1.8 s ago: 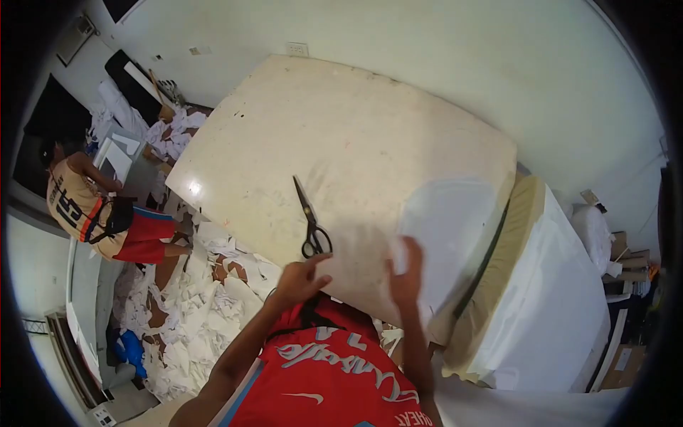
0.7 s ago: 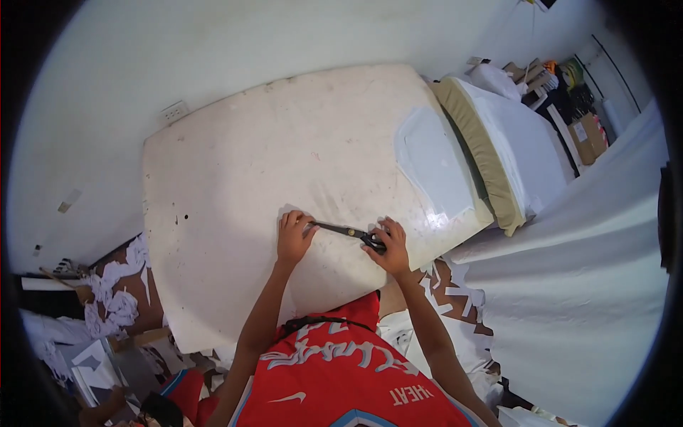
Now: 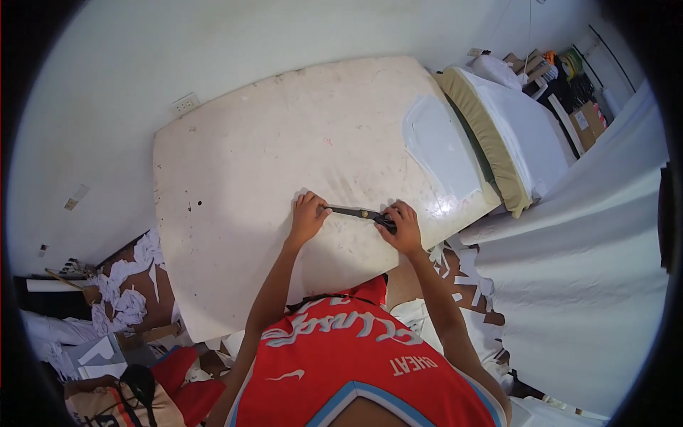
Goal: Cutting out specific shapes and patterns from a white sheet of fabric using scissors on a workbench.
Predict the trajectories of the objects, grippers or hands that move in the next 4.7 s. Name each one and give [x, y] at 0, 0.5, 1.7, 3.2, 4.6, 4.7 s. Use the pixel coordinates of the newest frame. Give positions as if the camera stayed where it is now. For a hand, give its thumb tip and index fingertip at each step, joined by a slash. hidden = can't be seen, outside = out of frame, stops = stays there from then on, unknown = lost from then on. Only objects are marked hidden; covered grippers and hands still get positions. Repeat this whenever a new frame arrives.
black tailor's scissors: [364, 213] [312, 236] [340, 252] [346, 257] [310, 173] [314, 167]
left hand: [328, 211]/[323, 207] [277, 166]/[298, 174] [329, 177]/[346, 201] [344, 190]/[348, 209] [283, 141]/[293, 160] [287, 136]/[299, 154]
right hand: [380, 228]/[387, 215] [324, 262]/[324, 259] [349, 252]/[350, 243] [358, 248]/[356, 244] [333, 224]/[329, 215] [331, 219]/[328, 211]

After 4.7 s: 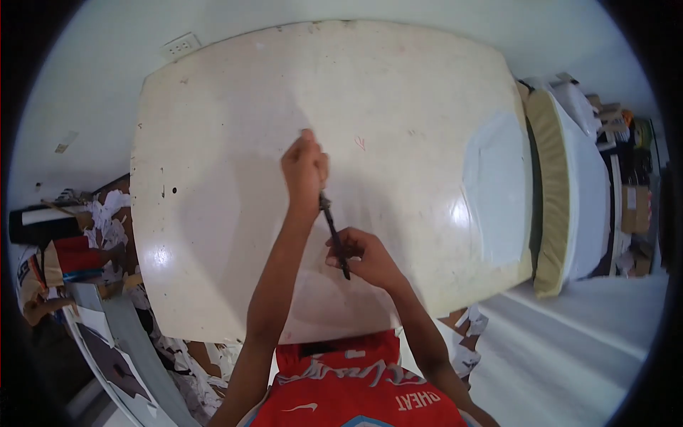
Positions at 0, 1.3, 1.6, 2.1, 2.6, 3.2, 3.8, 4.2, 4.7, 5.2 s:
black tailor's scissors: [324, 202] [314, 79] [323, 82] [312, 93] [313, 94] [315, 93] [309, 97] [307, 99] [300, 102] [283, 107]
left hand: [298, 130]/[311, 160] [287, 115]/[301, 110] [287, 120]/[306, 116] [289, 134]/[302, 129] [295, 134]/[303, 128] [300, 129]/[309, 126] [295, 132]/[306, 128] [293, 134]/[303, 129] [246, 75]/[244, 71] [254, 53]/[247, 51]
right hand: [333, 260]/[332, 245] [305, 115]/[310, 122] [311, 122]/[312, 129] [300, 125]/[310, 135] [301, 129]/[311, 137] [309, 127]/[314, 138] [304, 128]/[314, 141] [299, 137]/[308, 141] [282, 145]/[295, 148] [264, 154]/[282, 154]

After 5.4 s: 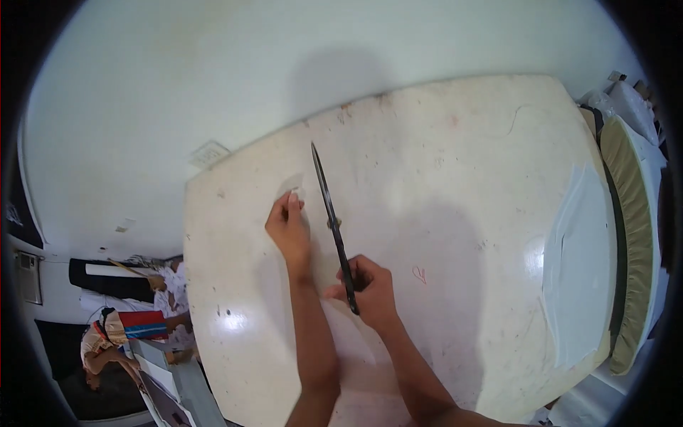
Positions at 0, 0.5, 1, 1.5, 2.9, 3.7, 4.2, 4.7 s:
black tailor's scissors: [334, 224] [293, 261] [285, 286] [284, 293] [295, 288] [291, 291] [290, 281] [288, 278]
small white fabric scrap: [296, 192] [266, 251] [245, 268] [241, 271] [253, 270] [247, 275] [251, 263] [260, 264]
left hand: [283, 195]/[287, 194] [264, 254]/[270, 249] [246, 271]/[233, 266] [242, 274]/[230, 270] [252, 274]/[237, 270] [250, 276]/[238, 270] [251, 268]/[249, 258] [258, 264]/[263, 257]
right hand: [314, 294]/[339, 281] [307, 335]/[328, 304] [303, 343]/[327, 322] [304, 350]/[331, 323] [320, 335]/[340, 318] [322, 333]/[333, 318] [310, 325]/[331, 312] [301, 320]/[331, 305]

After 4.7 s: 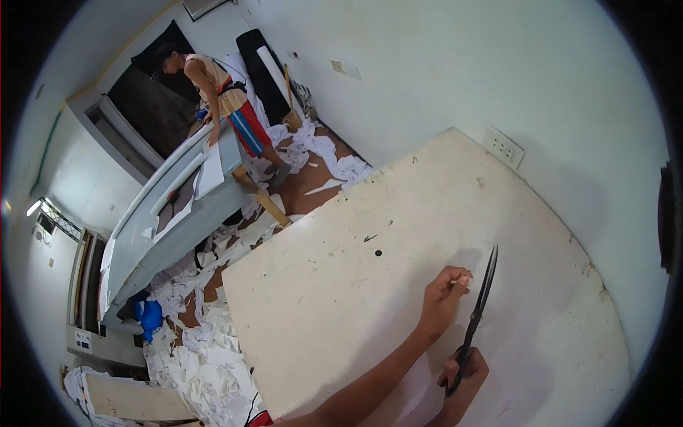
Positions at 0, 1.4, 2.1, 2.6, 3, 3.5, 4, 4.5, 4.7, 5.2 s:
black tailor's scissors: [475, 318] [511, 321] [506, 321] [503, 321] [500, 321] [501, 324] [500, 324] [499, 321] [492, 317] [489, 318]
small white fabric scrap: [468, 281] hidden hidden hidden [492, 297] [494, 300] [492, 300] [500, 301] [493, 296] [470, 279]
left hand: [467, 277]/[472, 278] [500, 298]/[502, 298] [487, 295]/[489, 292] [491, 299]/[495, 291] [493, 299]/[495, 289] [495, 303]/[498, 293] [492, 301]/[491, 292] [498, 303]/[500, 294] [491, 297]/[494, 292] [465, 279]/[470, 275]
right hand: [451, 357]/[457, 362] [485, 359]/[474, 358] [482, 353]/[472, 357] [480, 354]/[471, 357] [478, 355]/[470, 356] [478, 357]/[470, 359] [478, 355]/[471, 356] [474, 356]/[471, 356] [457, 355]/[464, 358] [454, 365]/[461, 363]

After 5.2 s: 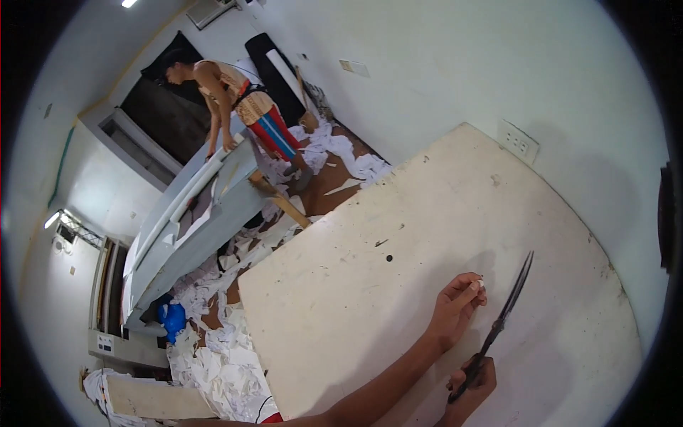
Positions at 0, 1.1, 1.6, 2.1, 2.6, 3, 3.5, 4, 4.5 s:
black tailor's scissors: [498, 325] [460, 329] [456, 328] [453, 326] stops
small white fabric scrap: [480, 284] [465, 284] [461, 282] [457, 280] [457, 280] [457, 279] stops
left hand: [475, 284]/[480, 279] [459, 283]/[457, 267] [455, 283]/[451, 269] [452, 281]/[447, 270] [451, 281]/[444, 262] [451, 280]/[444, 261] [449, 277]/[441, 262] stops
right hand: [459, 373]/[470, 370] [429, 386]/[436, 374] [428, 385]/[434, 373] [420, 375]/[434, 374] [424, 383]/[436, 373] [424, 381]/[436, 373] [418, 375]/[435, 374] stops

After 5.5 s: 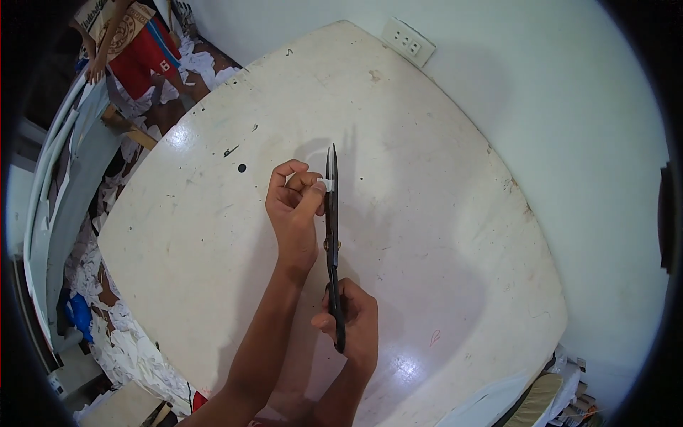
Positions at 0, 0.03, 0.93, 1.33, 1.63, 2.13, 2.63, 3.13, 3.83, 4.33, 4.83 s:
left hand: [318, 184]/[306, 168] [317, 184]/[306, 169] [314, 183]/[304, 169] [314, 182]/[303, 169] [314, 182]/[302, 170] [313, 181]/[300, 170] [313, 178]/[298, 168] [311, 184]/[295, 177] stops

